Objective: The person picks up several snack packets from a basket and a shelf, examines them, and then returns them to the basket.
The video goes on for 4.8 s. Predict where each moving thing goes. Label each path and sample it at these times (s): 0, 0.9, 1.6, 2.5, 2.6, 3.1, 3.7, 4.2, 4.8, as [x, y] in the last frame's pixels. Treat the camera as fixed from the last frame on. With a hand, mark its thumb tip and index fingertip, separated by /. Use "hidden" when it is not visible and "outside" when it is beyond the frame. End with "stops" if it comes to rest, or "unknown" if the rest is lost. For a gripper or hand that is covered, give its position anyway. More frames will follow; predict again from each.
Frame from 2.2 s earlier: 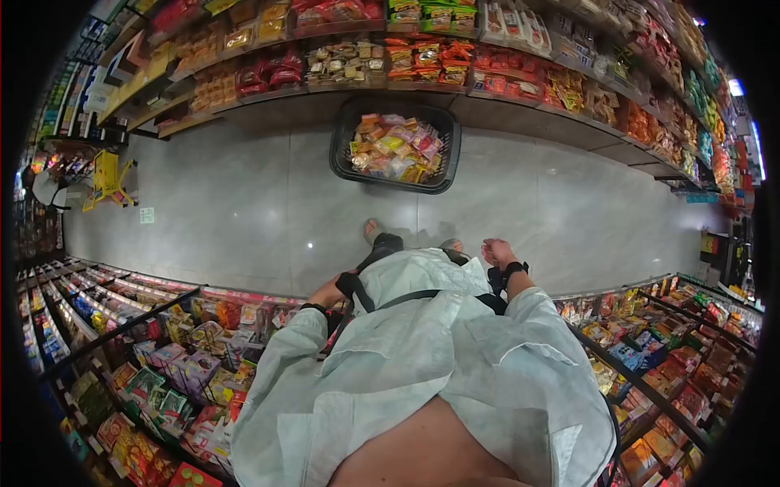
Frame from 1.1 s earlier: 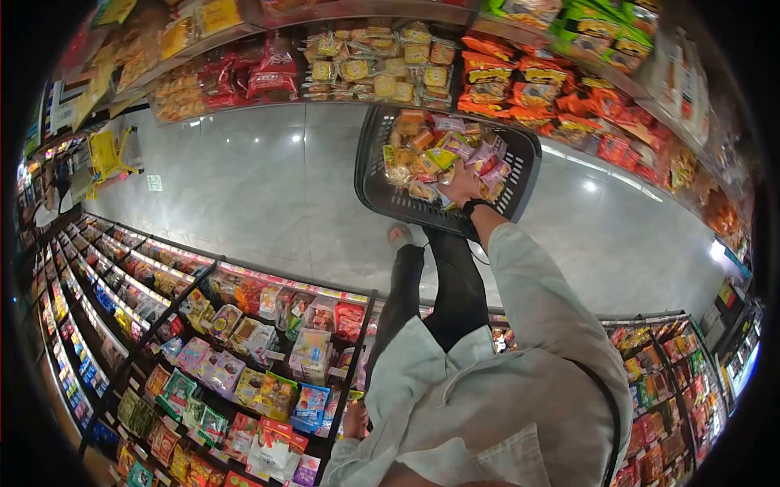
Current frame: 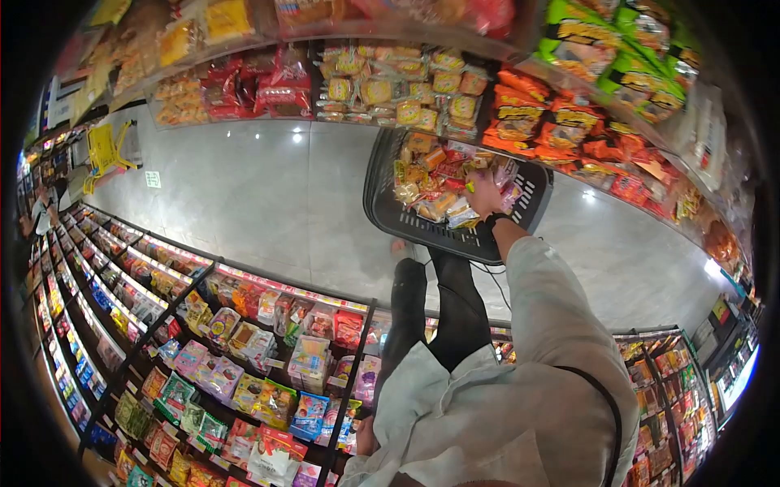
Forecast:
red snack packet: hidden [372, 436] [387, 459] [525, 440] [543, 411] [668, 244] hidden hidden hidden
green and black snack packet: [470, 186] [411, 447] [419, 462] [504, 457] [516, 453] [590, 441] [651, 389] [671, 375] [703, 308]
left hand: [371, 417]/[376, 417] [370, 452]/[374, 434] [384, 463]/[382, 453] [518, 445]/[517, 437] [538, 417]/[536, 407] [665, 251]/[660, 245] [645, 394]/[644, 376] [667, 383]/[666, 375] [711, 306]/[707, 298]
right hand: [465, 194]/[469, 180] [395, 441]/[403, 441] [411, 457]/[419, 453] [500, 458]/[507, 453] [513, 453]/[520, 449] [588, 438]/[594, 434] [647, 402]/[666, 382] [672, 385]/[679, 367] [694, 362]/[692, 355]

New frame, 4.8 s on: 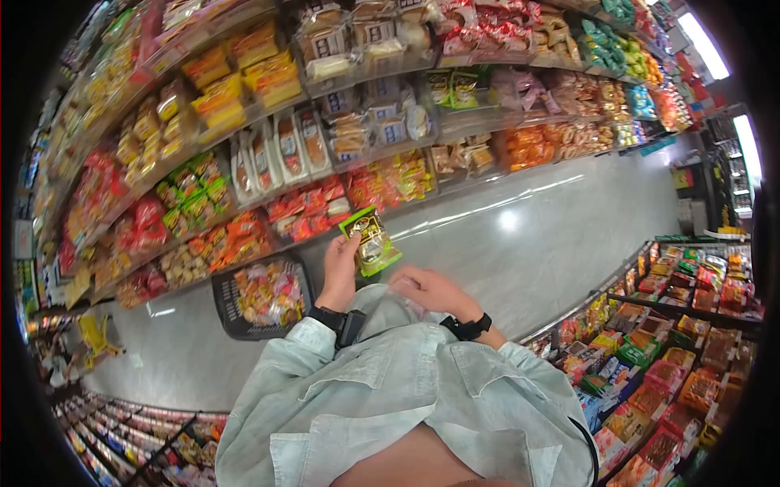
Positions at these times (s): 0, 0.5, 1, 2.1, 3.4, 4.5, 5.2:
green and black snack packet: [370, 241] [409, 184] [483, 111] [469, 87] hidden hidden hidden
small pink snack packet: hidden [453, 218] [509, 132] hidden hidden hidden hidden
left hand: [355, 233]/[358, 233] [395, 173]/[398, 171] [492, 116]/[482, 111] [381, 224]/[381, 228] [330, 389]/[330, 387] [255, 407]/[258, 407] [269, 313]/[265, 310]
right hand: [398, 289]/[394, 286] [448, 206]/[445, 200] [505, 117]/[500, 124] [535, 111]/[529, 110] [456, 343]/[453, 331] [301, 362]/[305, 356] [277, 313]/[289, 311]

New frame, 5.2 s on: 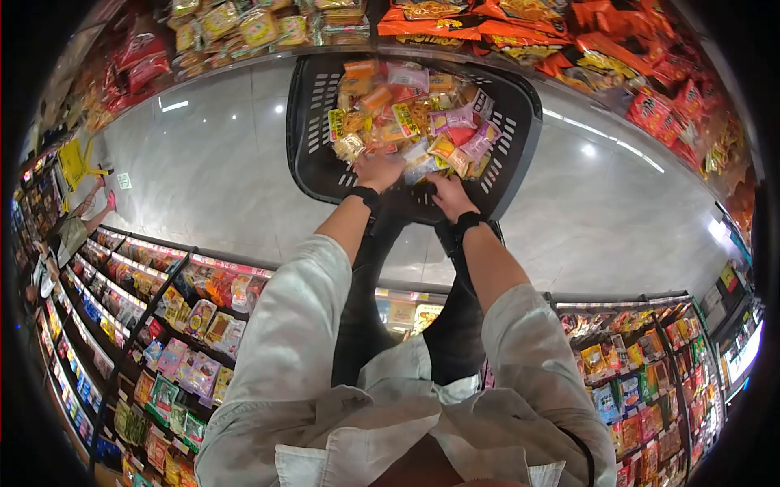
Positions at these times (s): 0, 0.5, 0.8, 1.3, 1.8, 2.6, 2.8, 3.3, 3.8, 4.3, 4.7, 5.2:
clear blue-label packet of brown cake: [418, 158] [421, 160] [419, 208] [508, 259] [521, 298] outside outside outside outside hidden hidden hidden
clear blue-label packet of pale cake: hidden hidden hidden [398, 172] [421, 212] outside outside outside outside hidden hidden hidden
yellow snack packet: hidden [423, 205] [435, 261] [506, 293] [516, 335] outside outside outside [630, 476] [712, 414] hidden hidden
left hand: [403, 164]/[386, 150] [421, 180]/[399, 171] [414, 235]/[390, 201] [387, 177]/[395, 151] [406, 214]/[398, 198] outside outside outside outside/[627, 483] unknown
right hand: [426, 173]/[438, 170] [425, 171]/[426, 165] [424, 229]/[427, 198] [512, 272]/[518, 252] [522, 316]/[534, 287] outside outside outside [616, 478]/[634, 479] unknown

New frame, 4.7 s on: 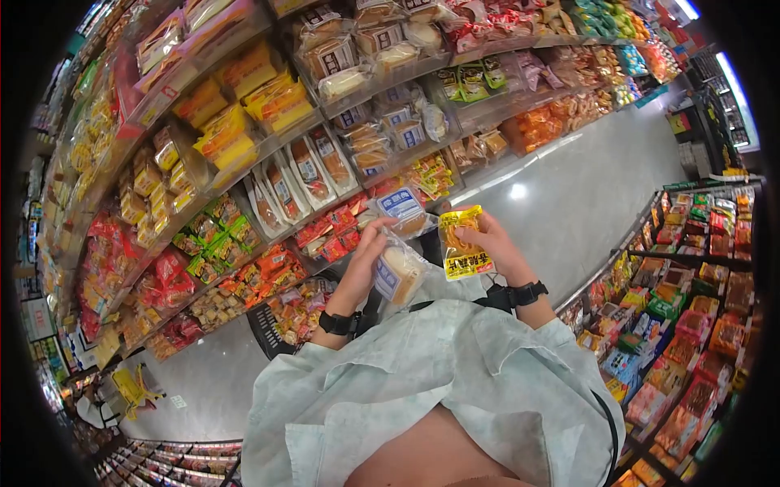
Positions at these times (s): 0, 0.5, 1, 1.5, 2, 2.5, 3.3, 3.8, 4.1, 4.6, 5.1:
clear blue-label packet of brown cake: [401, 209] [410, 122] [408, 130] [411, 130] [409, 142] [414, 128] [420, 125] [414, 126] [383, 132] [375, 119] [378, 120]
clear blue-label packet of pale cake: [397, 273] [415, 185] [399, 180] [400, 187] [411, 191] [423, 166] [429, 156] [424, 158] [412, 142] stops
yellow snack packet: [464, 242] [463, 128] [471, 102] [434, 136] [433, 157] [443, 137] [496, 130] [493, 135] [494, 154] [514, 191] [538, 163]
left hand: [383, 234]/[394, 220] [422, 139]/[414, 147] [416, 138]/[396, 149] [410, 142]/[390, 146] [415, 155]/[394, 144] [425, 132]/[410, 132] [432, 122]/[407, 117] [425, 123]/[407, 122] [377, 114]/[366, 117] [384, 123]/[367, 104] [388, 129]/[370, 109]
right hand: [458, 231]/[453, 215] [455, 121]/[444, 115] [466, 93]/[457, 93] [427, 132]/[412, 125] [423, 153]/[419, 143] [432, 131]/[429, 136] [494, 119]/[484, 122] [493, 123]/[485, 124] [495, 141]/[487, 141] [518, 180]/[510, 179] [542, 152]/[534, 151]

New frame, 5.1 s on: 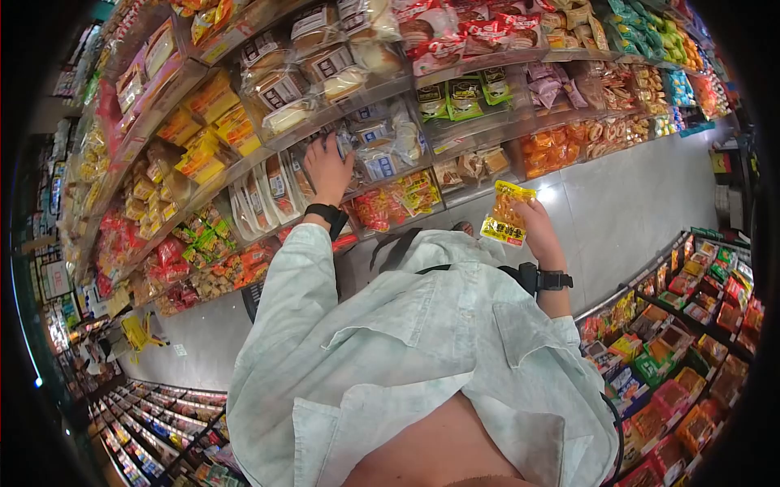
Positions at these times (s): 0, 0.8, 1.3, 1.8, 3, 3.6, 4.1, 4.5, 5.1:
yellow snack packet: [508, 213] [513, 215] [465, 207] [407, 227] hidden hidden hidden hidden hidden
left hand: [350, 153]/[332, 133] [512, 211]/[503, 202] [447, 216]/[434, 212] [422, 293]/[414, 281] [302, 366]/[299, 359] [282, 371]/[283, 366] [320, 368]/[313, 366] [312, 359]/[302, 362] [307, 356]/[299, 360]
right hand: [515, 202]/[508, 197] [515, 215]/[507, 200] [485, 201]/[481, 190] [433, 227]/[426, 218] [269, 313]/[270, 313] [233, 301]/[235, 294] [299, 319]/[299, 309] [314, 287]/[300, 287] [309, 294]/[294, 293]

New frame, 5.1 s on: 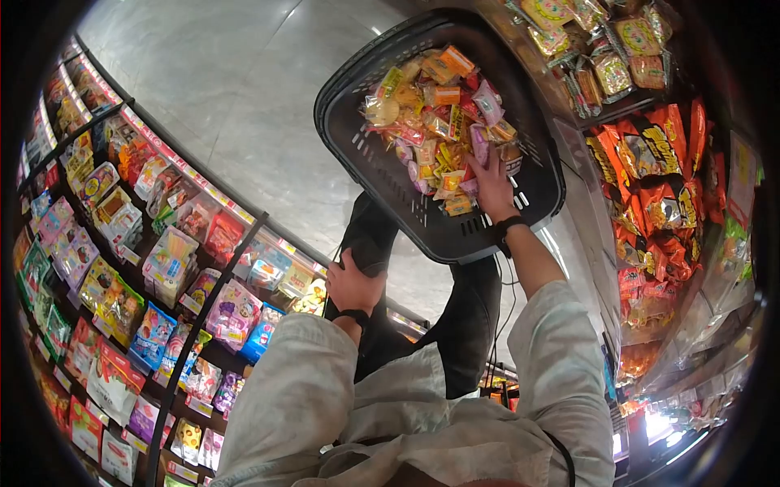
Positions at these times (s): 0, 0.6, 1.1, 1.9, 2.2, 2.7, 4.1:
bunch of pink snack packets: [479, 144] [463, 133] [456, 110] [449, 141] [424, 169] [426, 134] [584, 428]
small orange snack packet: [442, 95] [442, 95] [442, 95] [442, 95] [442, 95] [442, 95] [589, 390]
right hand: [482, 185]/[469, 152] [472, 148]/[475, 129] [455, 133]/[461, 105] [443, 165]/[465, 153] [426, 190]/[440, 159] [424, 149]/[431, 100] [575, 456]/[614, 389]

